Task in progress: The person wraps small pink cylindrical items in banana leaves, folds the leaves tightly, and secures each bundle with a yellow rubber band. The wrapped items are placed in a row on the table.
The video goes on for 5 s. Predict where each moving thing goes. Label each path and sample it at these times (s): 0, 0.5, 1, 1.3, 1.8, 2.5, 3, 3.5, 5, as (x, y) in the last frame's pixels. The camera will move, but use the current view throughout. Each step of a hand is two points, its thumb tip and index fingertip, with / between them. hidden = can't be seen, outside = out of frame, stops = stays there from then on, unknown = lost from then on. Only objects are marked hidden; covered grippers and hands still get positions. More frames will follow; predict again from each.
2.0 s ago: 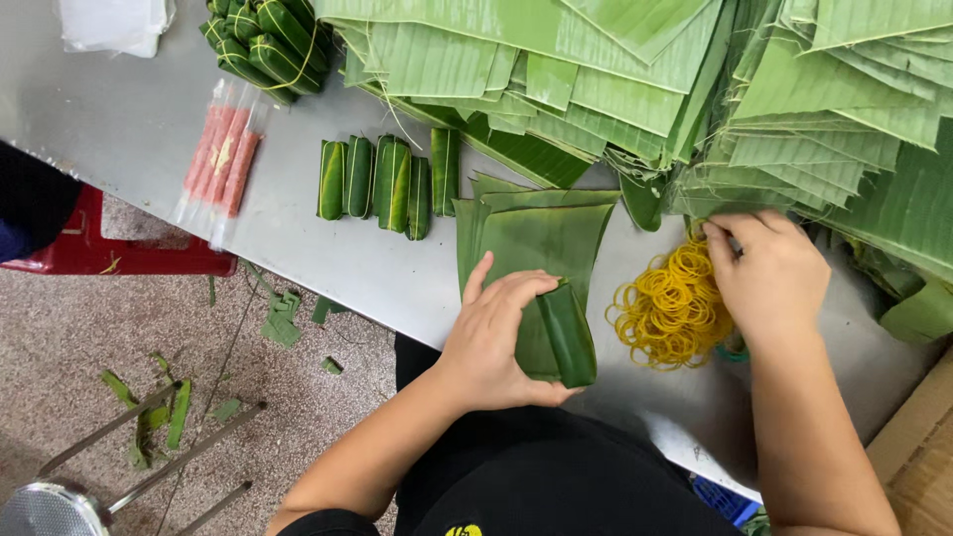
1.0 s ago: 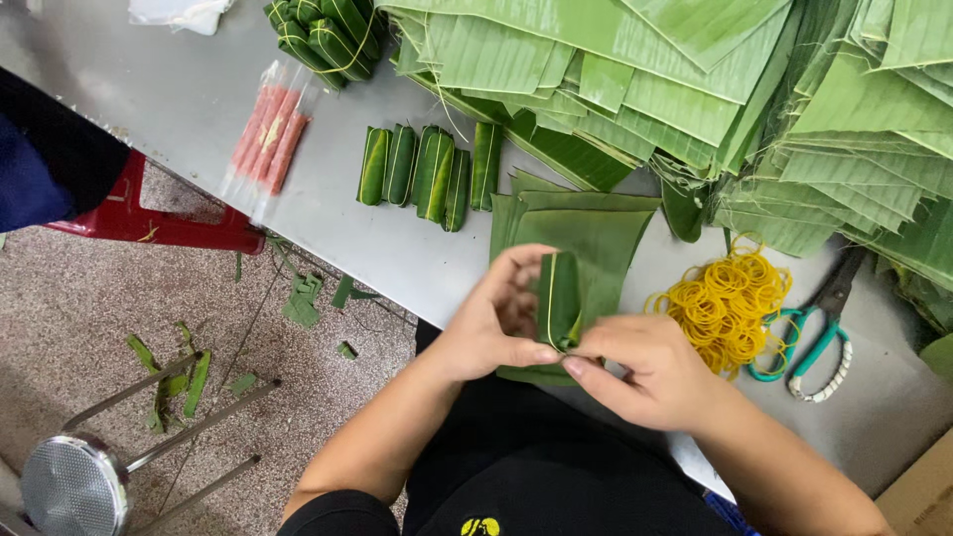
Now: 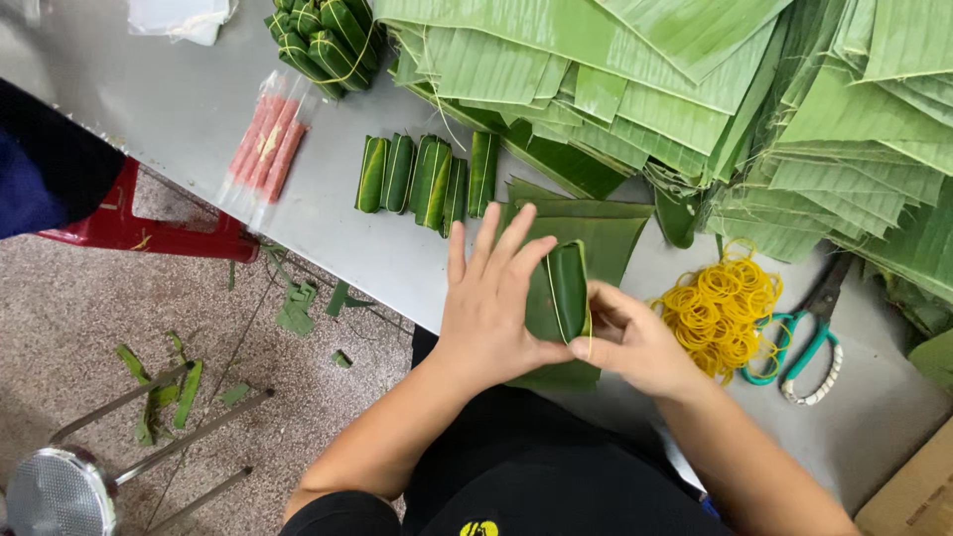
rolled banana leaf parcel: (567, 292) (560, 381) (384, 193) (407, 185) stops
yellow rubber band: (584, 301) (568, 375) hidden hidden hidden hidden hidden hidden hidden
pale banana leaf piece: (692, 30) (692, 30) (666, 23) (566, 123) (572, 262) (527, 289) (367, 259) (258, 263) (566, 257)
thin banana leaf edge strip: hidden hidden hidden hidden hidden hidden (514, 312) (764, 185) (434, 272)
left hand: (576, 346)/(543, 241) (537, 439)/(574, 323) (378, 248)/(370, 186) (439, 227)/(473, 209) (541, 283)/(557, 290) (553, 335)/(569, 305) (374, 249)/(394, 224) (269, 249)/(263, 221) (421, 280)/(471, 317)
right hand: (581, 344)/(564, 293) (597, 325)/(578, 328) (654, 73)/(668, 42) (603, 215)/(590, 212) (591, 300)/(570, 297) (592, 285)/(571, 225) (526, 331)/(509, 336) outside/(944, 158) (577, 264)/(567, 244)

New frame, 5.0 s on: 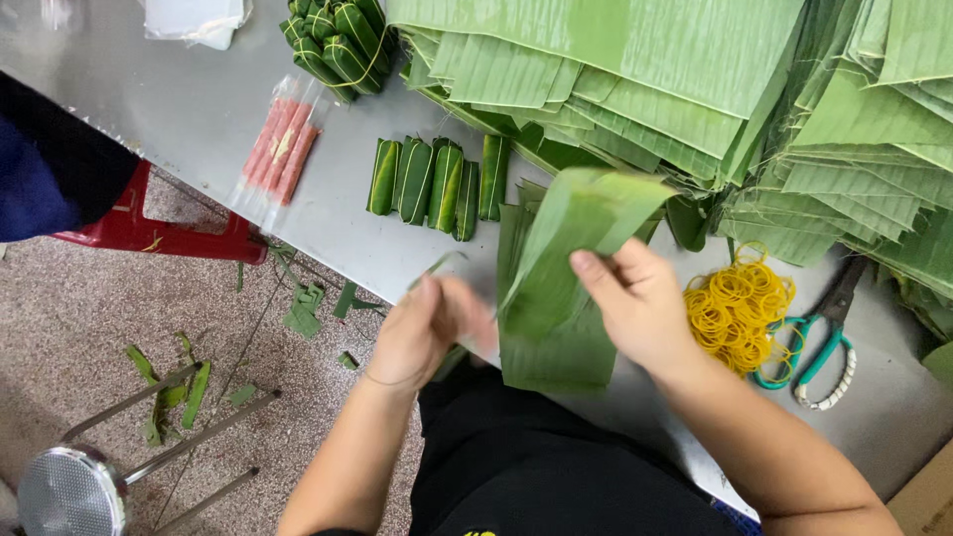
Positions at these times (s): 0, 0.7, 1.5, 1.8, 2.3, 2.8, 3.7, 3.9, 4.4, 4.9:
pale banana leaf piece: (573, 253) (574, 276) (567, 383) (581, 330) (565, 287) (566, 276) (575, 284) (573, 279) (580, 274) (567, 299)
pink roll in clear plastic: (296, 164) (296, 164) (296, 164) (296, 164) (295, 159) (509, 328) (571, 320) hidden hidden hidden
banana leaf wrapper: (558, 350) (558, 350) (558, 350) (558, 350) (558, 350) (558, 350) (558, 350) (558, 350) (558, 350) (580, 271)
left hand: (426, 276)/(476, 314) (393, 345)/(367, 285) (584, 374)/(577, 368) (556, 357)/(552, 337) (319, 177)/(300, 173) (512, 325)/(520, 304) (551, 350)/(551, 321) (566, 322)/(563, 303) (568, 308)/(570, 289) (528, 382)/(549, 356)
right hand: (584, 261)/(573, 241) (593, 281)/(578, 256) (575, 328)/(614, 332) (592, 323)/(580, 308) (540, 359)/(534, 322) (548, 355)/(541, 309) (592, 362)/(586, 326) (590, 333)/(582, 309) (588, 318)/(588, 293) (582, 339)/(577, 313)

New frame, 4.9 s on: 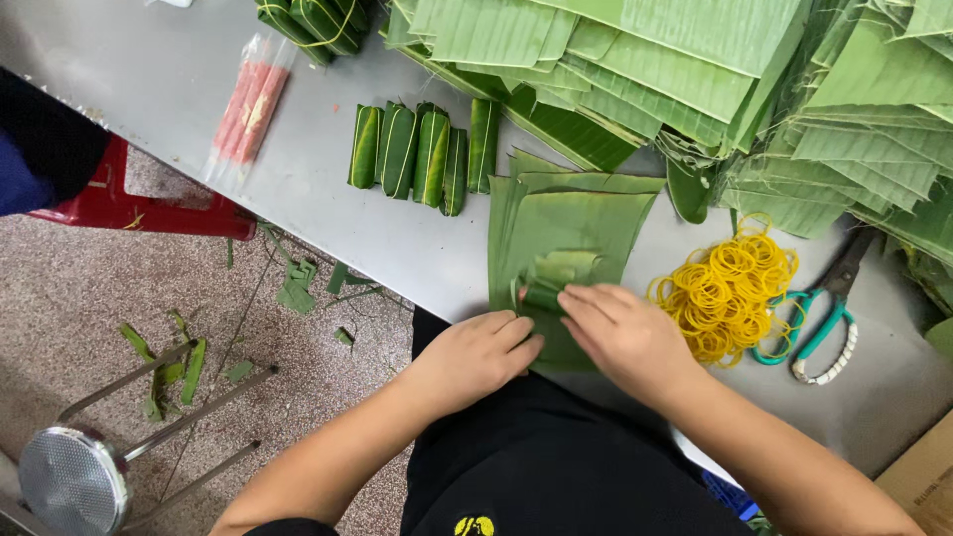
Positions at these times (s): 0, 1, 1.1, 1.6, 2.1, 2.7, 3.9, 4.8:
banana leaf wrapper: (566, 253) (558, 257) (560, 257) (554, 254) (541, 243) (538, 311) (552, 316) (569, 347)
left hand: (516, 368)/(536, 342) (541, 296)/(537, 286) (546, 315)/(542, 295) (545, 293)/(540, 278) (535, 269)/(533, 225) (556, 320)/(558, 266) (557, 334)/(558, 264) (561, 391)/(571, 283)
right hand: (570, 323)/(564, 297) (564, 331)/(563, 298) (568, 332)/(562, 298) (567, 307)/(559, 277) (566, 272)/(554, 232) (570, 297)/(551, 249) (561, 353)/(548, 291) (593, 294)/(579, 284)

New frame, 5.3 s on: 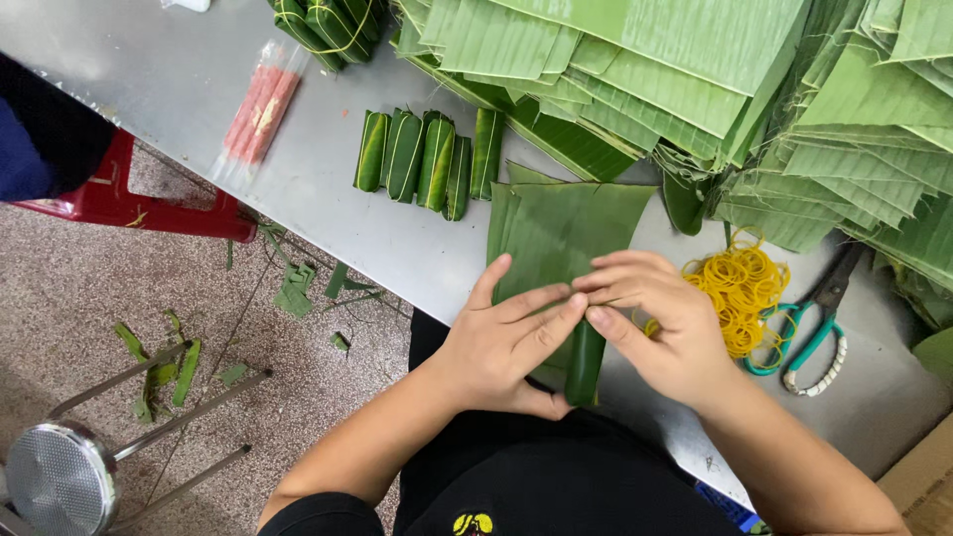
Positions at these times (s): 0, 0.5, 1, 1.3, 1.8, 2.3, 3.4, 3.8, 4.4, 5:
banana leaf wrapper: (587, 353) (566, 400) (587, 450) (551, 333) (599, 347) (568, 323) (481, 242) (545, 312) (544, 346) (357, 174)
yellow rubber band: hidden hidden hidden (725, 274) (634, 298) (617, 299) (551, 299) (590, 297) (580, 347) hidden
large banana leaf sheet: (610, 27) (610, 27) (610, 27) (610, 27) (610, 27) (610, 27) (610, 27) (610, 27) (610, 27) outside
left hand: (566, 392)/(577, 302) (537, 461)/(589, 334) (514, 522)/(579, 374) (514, 412)/(528, 281) (573, 414)/(602, 288) (531, 363)/(574, 277) (527, 293)/(515, 206) (581, 355)/(535, 264) (539, 413)/(575, 287) (373, 224)/(330, 138)
right hand: (596, 315)/(588, 302) (591, 331)/(602, 318) (557, 315)/(542, 279) (724, 279)/(736, 273) (652, 310)/(646, 294) (641, 286)/(637, 311) (593, 378)/(571, 367) (585, 324)/(559, 279) (593, 300)/(573, 317) (598, 50)/(608, 9)

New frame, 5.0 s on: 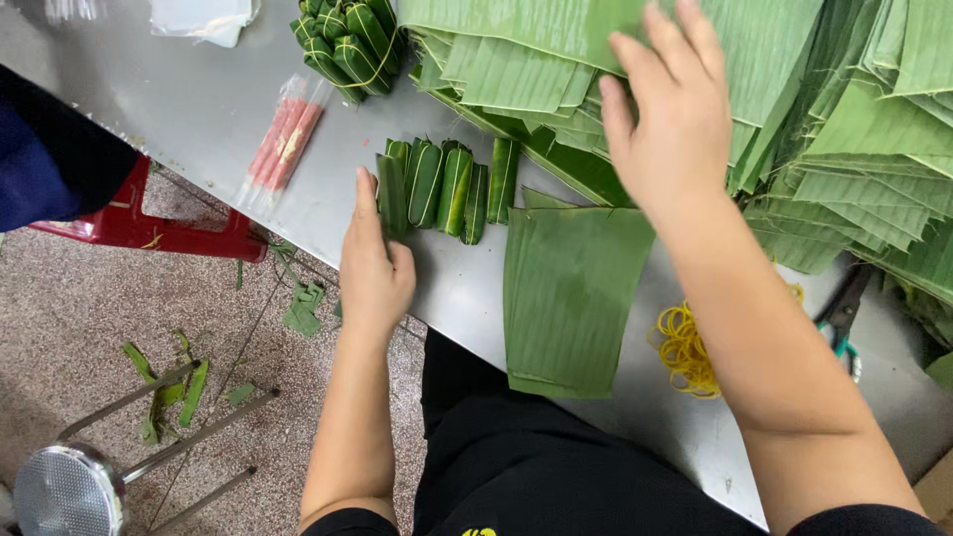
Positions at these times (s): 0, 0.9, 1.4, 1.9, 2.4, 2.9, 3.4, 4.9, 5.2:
large banana leaf sheet: (603, 33) (622, 104) (630, 131) (671, 108) (577, 182) (549, 165) (525, 223) (549, 282) (548, 298)
left hand: (392, 243)/(355, 161) (493, 234)/(516, 175) (462, 214)/(483, 199) (364, 220)/(396, 205) (488, 244)/(497, 223) (411, 239)/(447, 214) (480, 248)/(498, 228) (510, 296)/(491, 259) (503, 298)/(487, 303)
right hand: (614, 85)/(624, 49) (691, 200)/(690, 207) (595, 245)/(587, 267) (661, 270)/(641, 292) (616, 259)/(583, 276) (585, 305)/(568, 316) (631, 265)/(615, 300) (652, 294)/(639, 275) (641, 302)/(622, 285)

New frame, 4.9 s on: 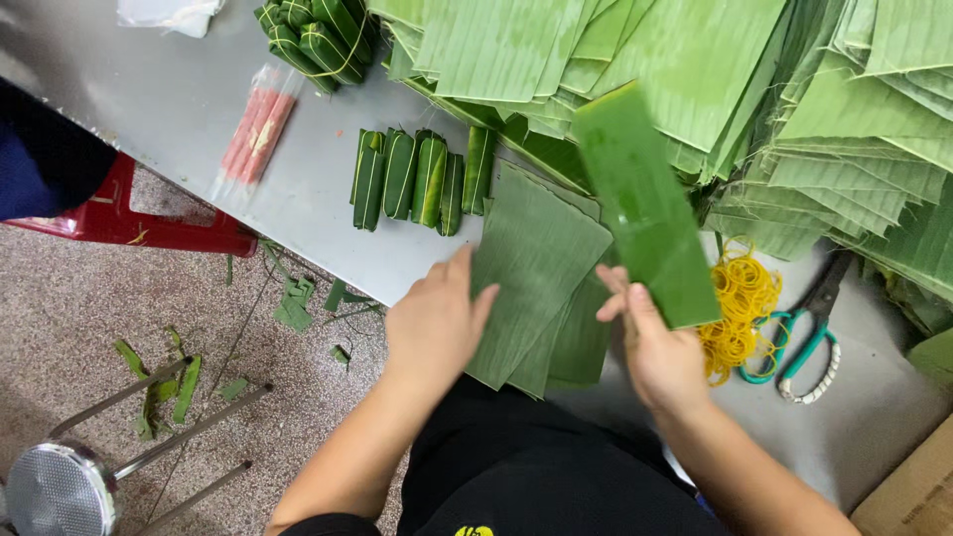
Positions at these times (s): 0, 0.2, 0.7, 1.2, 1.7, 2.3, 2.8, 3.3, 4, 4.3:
large banana leaf sheet: (533, 275) (533, 291) (538, 232) stops
narrow glossy banana leaf strip: (645, 208) (641, 218) (462, 317) (401, 258) (529, 257) (354, 182) (392, 173) (467, 204) (579, 250) (555, 322)
pale banana leaf strips: (499, 48) (499, 48) (499, 48) (499, 48) (483, 46) (425, 209) (477, 199) (547, 282) (595, 323) (544, 344)
left hand: (494, 291)/(474, 254) (488, 293)/(473, 298) (422, 294)/(475, 265) (466, 304)/(456, 245) (516, 304)/(489, 237) (429, 234)/(440, 212) (482, 255)/(492, 238) (496, 263)/(501, 240) (557, 344)/(581, 327) (514, 269)/(553, 274)
right hand: (638, 286)/(625, 266) (626, 294)/(608, 277) (513, 359)/(493, 368) (412, 405)/(396, 374) (503, 114)/(500, 52) (526, 229)/(544, 192) (568, 273)/(547, 265) (644, 317)/(619, 295) (615, 279)/(600, 226) (545, 402)/(525, 351)

